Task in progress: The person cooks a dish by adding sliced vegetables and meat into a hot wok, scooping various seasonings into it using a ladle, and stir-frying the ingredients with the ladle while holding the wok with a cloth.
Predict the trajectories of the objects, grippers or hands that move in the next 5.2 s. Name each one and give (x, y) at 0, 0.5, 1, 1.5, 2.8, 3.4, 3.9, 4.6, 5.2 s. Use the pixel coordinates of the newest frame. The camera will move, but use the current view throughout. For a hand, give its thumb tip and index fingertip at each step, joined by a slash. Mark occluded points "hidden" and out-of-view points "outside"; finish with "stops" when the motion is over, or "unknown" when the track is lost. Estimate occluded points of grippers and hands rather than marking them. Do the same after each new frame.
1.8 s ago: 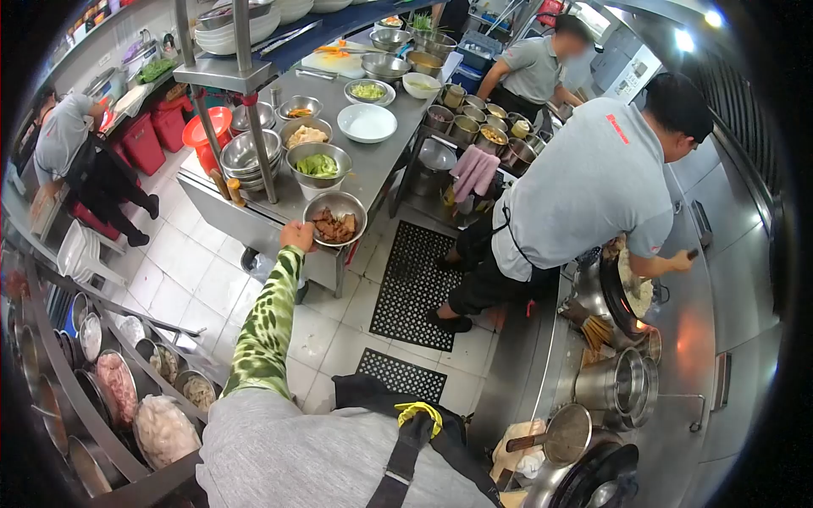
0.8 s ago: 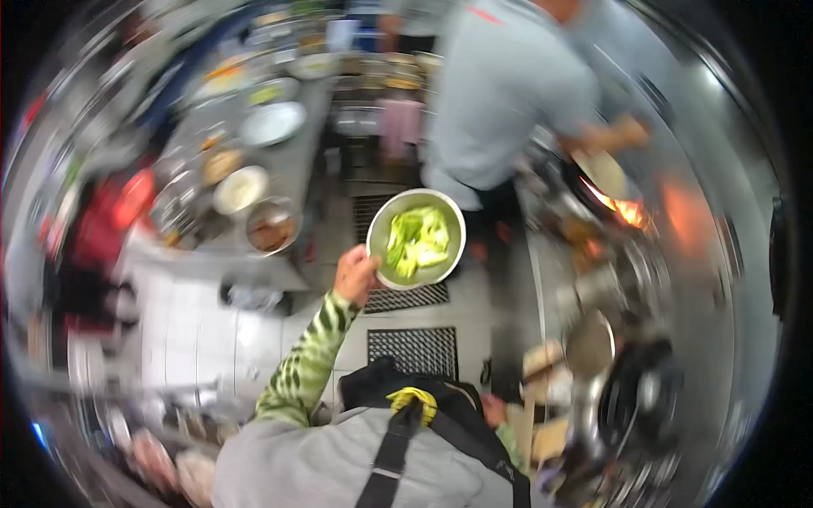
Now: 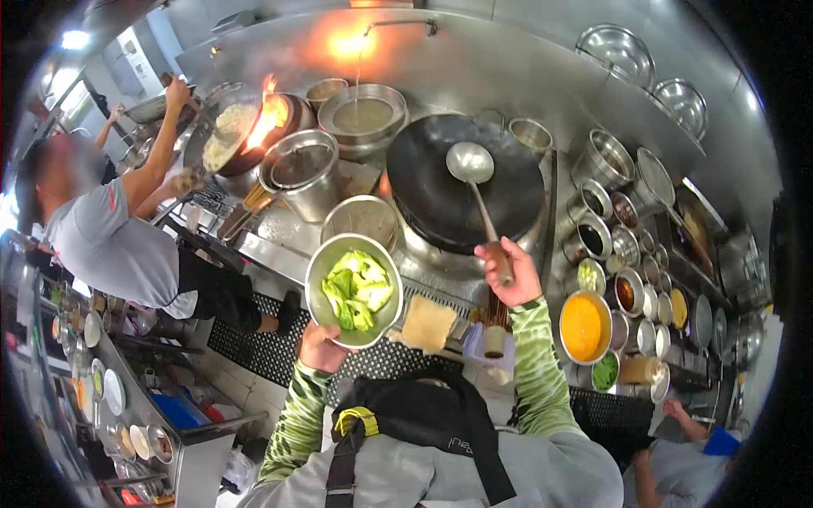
steel vegetable bowl: (353, 291) (330, 272) (319, 258) (403, 151) (337, 289) (448, 407) (410, 446) (116, 408) (105, 445)
sliced green vegetables: (357, 290) (334, 276) (325, 271) (406, 161) hidden (467, 190) stops
long steel ladle with wooden handle: (483, 212) (415, 117) (378, 121) (466, 163) (392, 110) (523, 228) (525, 360) hidden hidden
left hand: (333, 328)/(347, 301) (309, 308)/(315, 276) (297, 287)/(305, 266) (380, 165)/(376, 129) (318, 319)/(298, 281) (408, 412)/(400, 375) (387, 430)/(384, 400) (130, 424)/(136, 424) (196, 388)/(201, 385)
right hand: (504, 240)/(496, 244) (415, 146)/(417, 144) (386, 115)/(386, 119) (478, 172)/(475, 179) (408, 107)/(404, 112) (522, 312)/(532, 277) (489, 424)/(503, 406) (335, 380)/(339, 369) (347, 370)/(351, 361)

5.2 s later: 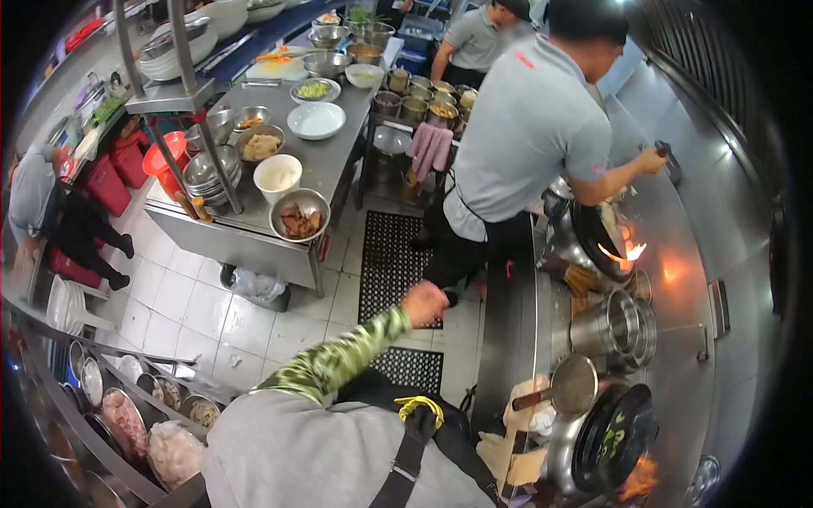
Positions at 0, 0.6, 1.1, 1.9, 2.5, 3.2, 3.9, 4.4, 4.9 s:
steel vegetable bowl: (213, 127) (213, 127) (213, 127) (230, 110) (214, 161) hidden hidden hidden hidden
steel bowl of meat: (300, 216) (300, 216) (304, 217) (304, 217) (301, 217) (574, 454) (569, 505) outside outside
left hand: (441, 298)/(443, 301) (305, 228)/(316, 243) (282, 149)/(286, 152) (243, 132)/(246, 132) (300, 243)/(297, 244) (573, 456)/(574, 452) (575, 494)/(575, 491) (559, 507)/(559, 506) outside
right hand: (488, 432)/(491, 429) (501, 452)/(502, 450) (489, 408)/(489, 408) (472, 341)/(473, 343) (445, 423)/(446, 422) (480, 505)/(480, 499) outside outside outside

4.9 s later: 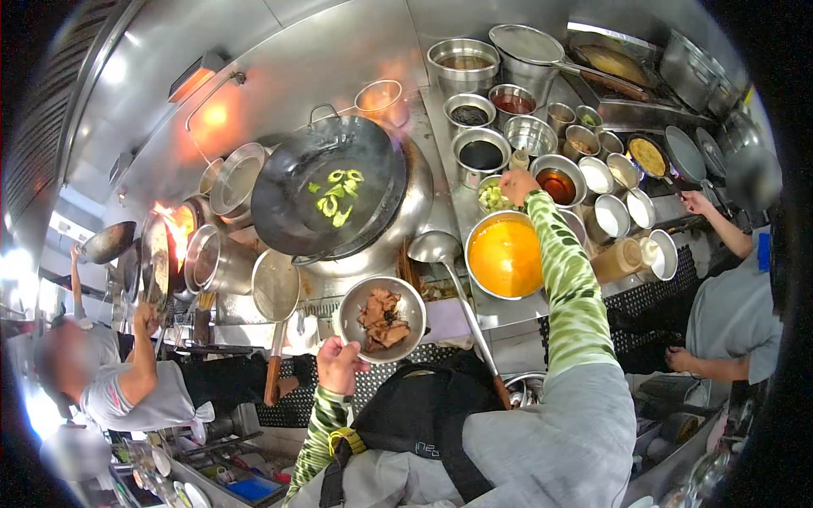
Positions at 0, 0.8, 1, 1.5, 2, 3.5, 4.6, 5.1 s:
steel bowl of meat: (381, 320) (394, 310) (394, 309) (400, 311) (394, 306) (442, 257) (418, 279) (421, 295)
pinch of chopped scallion pieces: (508, 193) (394, 311) (394, 311) (400, 310) (390, 305) (446, 243) (409, 278) (417, 295)
left hand: (354, 343)/(352, 344) (366, 334)/(366, 333) (366, 333)/(366, 332) (370, 332)/(368, 330) (358, 323)/(354, 324) (416, 257)/(413, 261) (375, 297)/(366, 301) (377, 317)/(371, 319)
right hand: (503, 189)/(504, 186) (532, 240)/(530, 234) (535, 257)/(532, 251) (510, 269)/(517, 290) (535, 234)/(541, 240) (573, 141)/(579, 138) (414, 247)/(410, 242) (629, 162)/(634, 163)

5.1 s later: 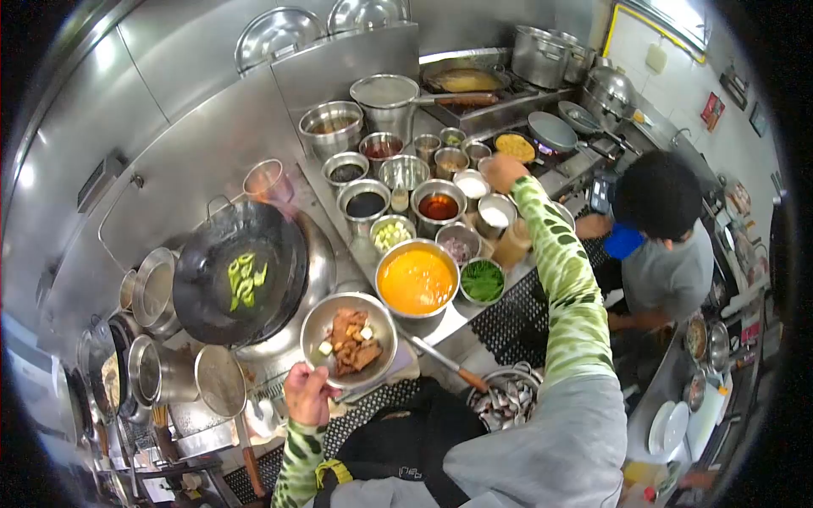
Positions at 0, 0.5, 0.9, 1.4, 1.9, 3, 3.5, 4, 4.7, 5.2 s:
steel bowl of meat: (348, 339) (384, 304) (403, 287) (414, 282) (415, 280) (444, 203) (431, 221) (424, 225) (442, 209) (470, 204)
small metal seasoning spoon: hidden (504, 181) (507, 171) (507, 175) (509, 167) (518, 154) (486, 172) (481, 177) (505, 168) (534, 191)
pinch of chopped scallion pieces: (346, 340) (367, 319) (382, 306) (393, 303) (395, 300) (427, 217) (412, 237) (407, 243) (426, 222) (452, 216)
left hand: (322, 367)/(318, 370) (345, 347)/(343, 345) (361, 331)/(359, 332) (371, 327)/(367, 329) (373, 323)/(371, 325) (411, 229)/(406, 233) (393, 251)/(388, 256) (388, 256)/(384, 261) (413, 230)/(408, 234) (436, 221)/(430, 226)
right hand: (487, 174)/(493, 172) (509, 183)/(514, 193) (517, 158)/(520, 163) (523, 158)/(524, 163) (527, 160)/(527, 167) (533, 149)/(537, 158) (504, 159)/(507, 165) (496, 167)/(499, 173) (536, 169)/(535, 181) (552, 185)/(555, 191)

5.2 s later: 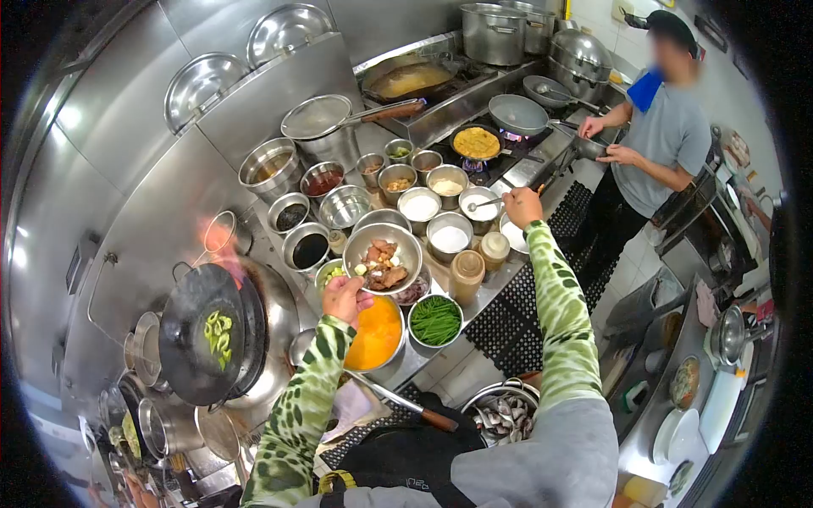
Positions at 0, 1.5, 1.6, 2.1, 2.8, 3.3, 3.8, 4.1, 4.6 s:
steel bowl of meat: (382, 259) (329, 340) (311, 364) outside outside outside stops
small metal seasoning spoon: (488, 203) (450, 232) hidden hidden hidden hidden hidden hidden hidden
pinch of chopped scallion pieces: (377, 265) (337, 334) (319, 357) hidden hidden hidden hidden hidden hidden
left hand: (359, 276)/(354, 282) (320, 351)/(316, 358) (303, 375)/(300, 380) outside outside outside outside (313, 486)/(298, 474) (323, 458)/(317, 448)
right hand: (507, 194)/(512, 200) (495, 253)/(509, 236) (432, 323)/(434, 303) (337, 448)/(346, 444) (312, 435)/(318, 428) (321, 445)/(326, 446) (320, 465)/(325, 461) (312, 469)/(314, 470) (311, 464)/(316, 466)

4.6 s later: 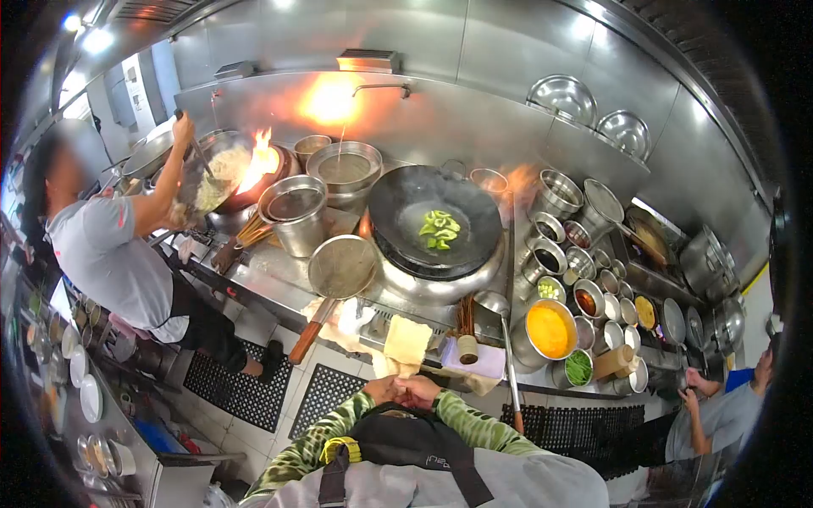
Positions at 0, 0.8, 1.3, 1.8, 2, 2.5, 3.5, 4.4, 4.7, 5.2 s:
long steel ladle with wooden handle: (507, 356) (524, 343) (434, 161) (352, 170) (352, 170) (376, 143) (399, 136) (523, 295) (491, 354) (489, 355)
left hand: (397, 389)/(398, 377) (293, 433)/(290, 433) (293, 421)/(291, 422) (292, 449)/(296, 454) (294, 443)/(298, 448) (280, 417)/(281, 418) (290, 422)/(288, 423) (289, 461)/(285, 458) (294, 425)/(289, 421) (298, 436)/(295, 435)
right hand: (397, 381)/(394, 387) (507, 403)/(510, 408) (429, 200)/(432, 186) (353, 167)/(353, 171) (364, 158)/(361, 163) (382, 167)/(380, 161) (395, 143)/(395, 142) (491, 356)/(512, 338) (469, 409)/(489, 390) (444, 399)/(447, 388)

